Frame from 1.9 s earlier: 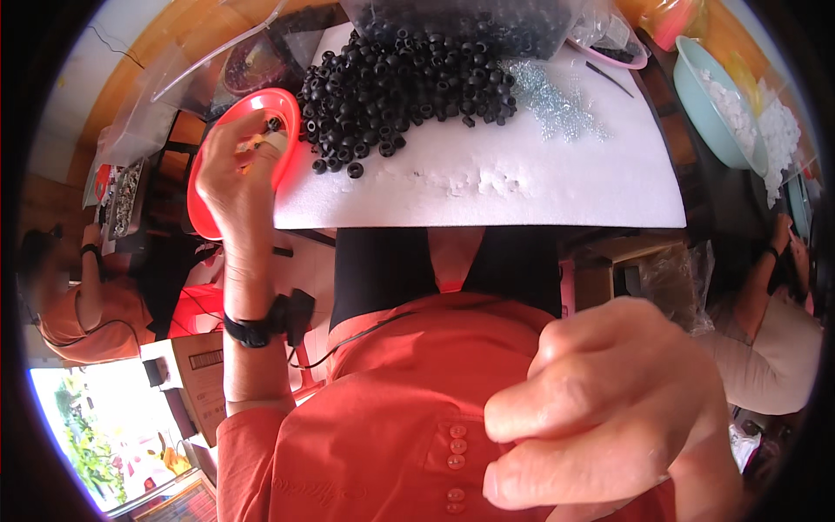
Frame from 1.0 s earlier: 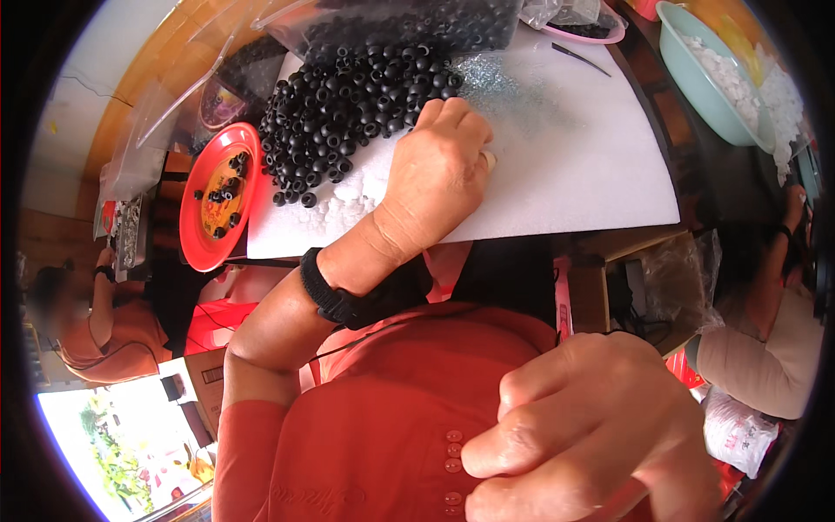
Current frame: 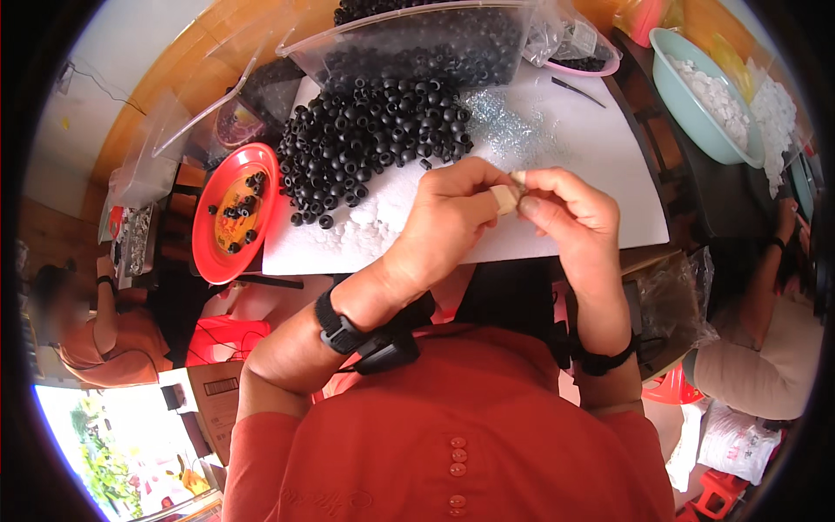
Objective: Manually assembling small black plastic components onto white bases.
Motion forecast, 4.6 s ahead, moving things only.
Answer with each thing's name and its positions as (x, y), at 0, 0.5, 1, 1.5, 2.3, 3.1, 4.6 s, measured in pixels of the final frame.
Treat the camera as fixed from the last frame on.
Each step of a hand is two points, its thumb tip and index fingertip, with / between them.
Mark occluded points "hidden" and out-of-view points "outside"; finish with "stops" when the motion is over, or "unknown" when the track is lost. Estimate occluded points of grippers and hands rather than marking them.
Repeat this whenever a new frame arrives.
black round plastic bead: hidden hidden hidden (424, 207) (434, 220) (430, 233) (425, 232)
tiny metal spring: (517, 187) (490, 190) (510, 188) (504, 192) (441, 218) hidden hidden
left hand: (507, 195)/(512, 196) (475, 187)/(475, 191) (444, 160)/(454, 144) (413, 212)/(427, 196) (427, 232)/(435, 214) (425, 243)/(432, 230) (420, 238)/(426, 226)
right hand: (525, 201)/(524, 188) (496, 202)/(504, 189) (513, 199)/(523, 187) (505, 200)/(516, 191) (448, 222)/(454, 214) (497, 157)/(499, 152) (488, 171)/(491, 168)

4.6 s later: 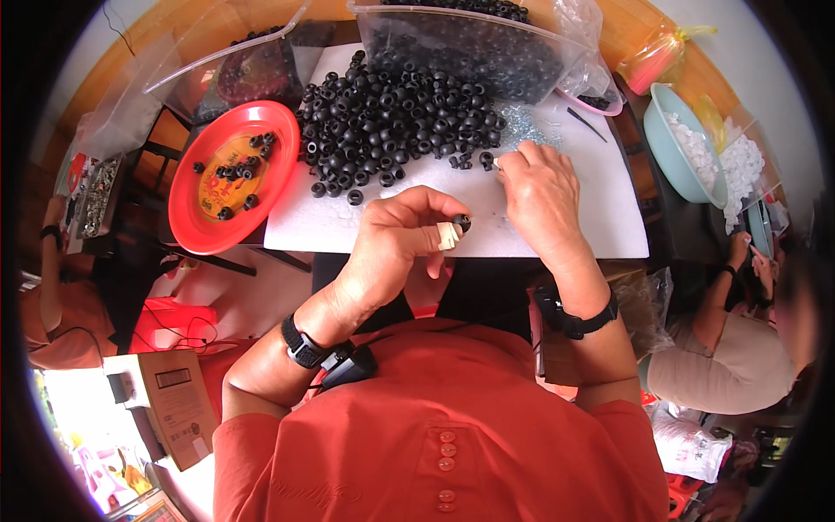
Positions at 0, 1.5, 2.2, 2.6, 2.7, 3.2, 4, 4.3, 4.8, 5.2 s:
black round plastic bead: (462, 222) (458, 215) (459, 214) (458, 216) (459, 215) (452, 207) (455, 212) (452, 208) (459, 216) (460, 223)
small black plastic plunger: hidden (504, 185) hidden hidden hidden (489, 193) (456, 208) (457, 200) (465, 209) (464, 219)
left hand: (459, 227)/(459, 217) (453, 218)/(456, 208) (456, 216)/(458, 209) (456, 217)/(458, 210) (455, 217)/(458, 209) (448, 209)/(455, 199) (455, 206)/(458, 201) (452, 207)/(454, 202) (457, 219)/(456, 212) (459, 220)/(457, 214)
right hand: (509, 177)/(512, 175) (516, 195)/(513, 183) (503, 185)/(499, 178) (504, 186)/(503, 177) (502, 189)/(504, 180) (488, 197)/(501, 190) (461, 195)/(472, 192) (467, 206)/(472, 198) (481, 217)/(478, 207) (481, 216)/(474, 206)

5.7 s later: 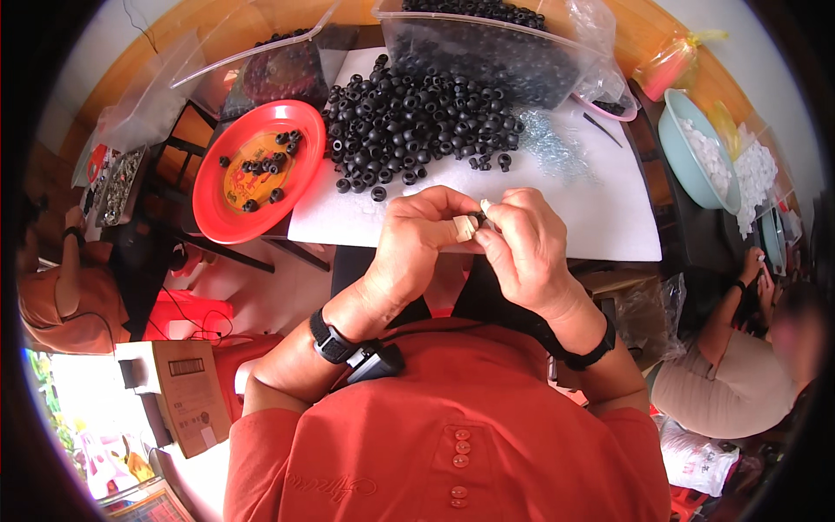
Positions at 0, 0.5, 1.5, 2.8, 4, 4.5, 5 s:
black round plastic bead: (476, 221) (491, 225) (278, 158) hidden hidden hidden hidden
black round plastic bead: hidden hidden hidden (499, 206) (483, 213) (486, 220) (489, 223)
left hand: (475, 213)/(478, 209) (486, 223)/(489, 232) (290, 153)/(293, 135) (501, 197)/(495, 204) (482, 216)/(484, 208) (484, 222)/(489, 212) (488, 227)/(492, 219)
right hand: (486, 231)/(489, 212) (491, 227)/(508, 217) (552, 192)/(544, 158) (516, 209)/(518, 196) (576, 178)/(588, 172) (546, 185)/(552, 179) (556, 196)/(551, 189)

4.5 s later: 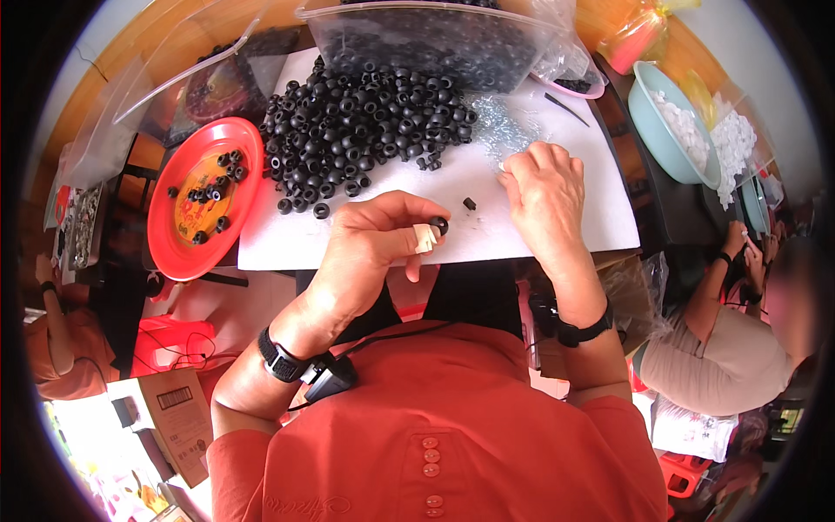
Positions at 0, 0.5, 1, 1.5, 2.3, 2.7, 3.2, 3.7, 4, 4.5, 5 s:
black round plastic bead: (438, 226) (442, 229) (441, 226) (444, 225) (435, 230) (427, 214) (402, 223) (412, 221) (434, 220) (416, 153) (421, 179)
small black plastic plunger: (470, 204) (464, 209) (458, 214) (451, 219) (445, 222) (441, 223) (441, 222) (456, 206) (466, 195) (444, 214) (417, 237)
left hand: (436, 229)/(441, 216) (441, 234)/(446, 223) (438, 231)/(444, 220) (438, 231)/(443, 217) (434, 229)/(438, 218) (422, 221)/(429, 209) (394, 228)/(404, 214) (405, 225)/(413, 211) (426, 226)/(435, 215) (406, 159)/(416, 143) (412, 182)/(418, 164)
right hand: (506, 176)/(512, 169) (518, 187)/(512, 181) (514, 191)/(507, 185) (463, 222)/(459, 207) (441, 209)/(450, 203) (455, 180)/(462, 172) (452, 228)/(455, 220) (450, 208)/(456, 202) (477, 189)/(475, 187) (399, 252)/(408, 251) (425, 237)/(429, 224)

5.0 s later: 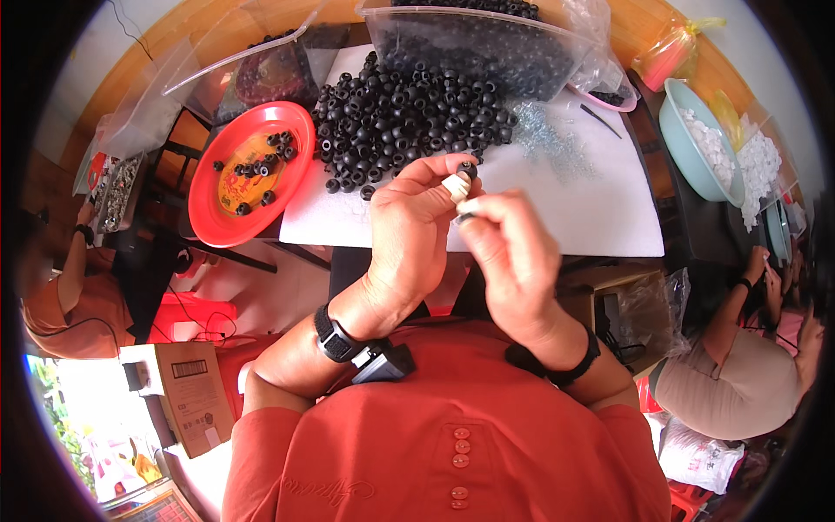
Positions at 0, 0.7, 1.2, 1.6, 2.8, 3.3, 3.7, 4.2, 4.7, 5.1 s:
black round plastic bead: (467, 171) (472, 201) (470, 212) (472, 213) (476, 222) (491, 220) (477, 230) (272, 156) hidden hidden
small black plastic plunger: (463, 218) (475, 196) (475, 206) (480, 206) (482, 217) (497, 215) (484, 226) hidden hidden hidden
left hand: (459, 172)/(465, 157) (469, 200)/(476, 194) (471, 213)/(472, 204) (468, 214)/(471, 206) (473, 223)/(472, 212) (481, 219)/(486, 217) (473, 224)/(476, 230) (266, 157)/(264, 148) (512, 160)/(516, 104) (489, 190)/(509, 139)
right hand: (469, 222)/(473, 210) (487, 190)/(486, 188) (485, 199)/(490, 198) (493, 208)/(491, 199) (491, 235)/(497, 223) (493, 226)/(504, 211) (472, 234)/(490, 232) (547, 166)/(548, 153) (547, 172)/(544, 171) (548, 180)/(547, 175)

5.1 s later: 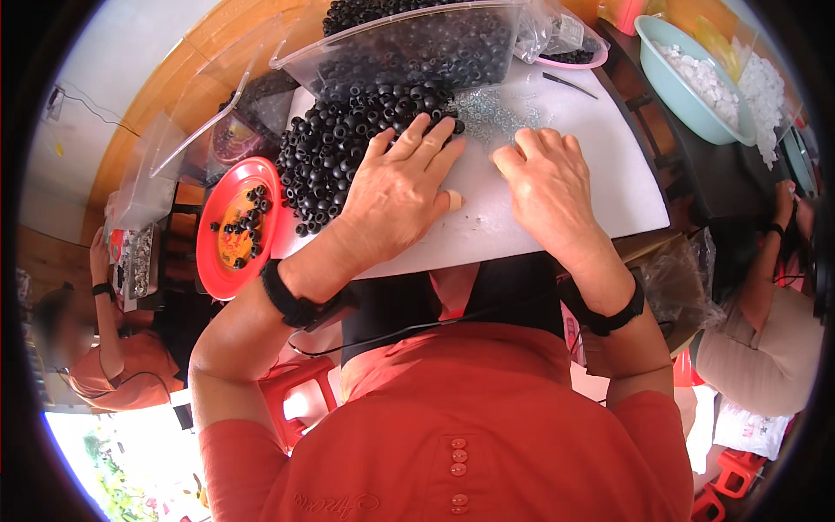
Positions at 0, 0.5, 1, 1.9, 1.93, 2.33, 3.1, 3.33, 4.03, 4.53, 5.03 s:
black round plastic bead: hidden (439, 175) (439, 175) (434, 224) (432, 226) (434, 234) (418, 245) (420, 251) (411, 239) (426, 221) (432, 221)
left hand: (452, 197)/(458, 139) (418, 225)/(426, 184) (399, 214)/(418, 186) (431, 239)/(434, 217) (430, 240)/(434, 218) (432, 251)/(432, 230) (411, 259)/(422, 237) (408, 257)/(421, 240) (399, 241)/(407, 228) (407, 227)/(420, 209) (416, 225)/(429, 210)
right hand: (514, 170)/(512, 164) (538, 163)/(531, 155) (510, 176)/(513, 174) (442, 217)/(438, 213) (442, 219)/(438, 214) (440, 230)/(437, 221) (479, 195)/(484, 187) (462, 226)/(456, 225) (490, 177)/(483, 173) (501, 169)/(493, 163) (505, 172)/(495, 172)

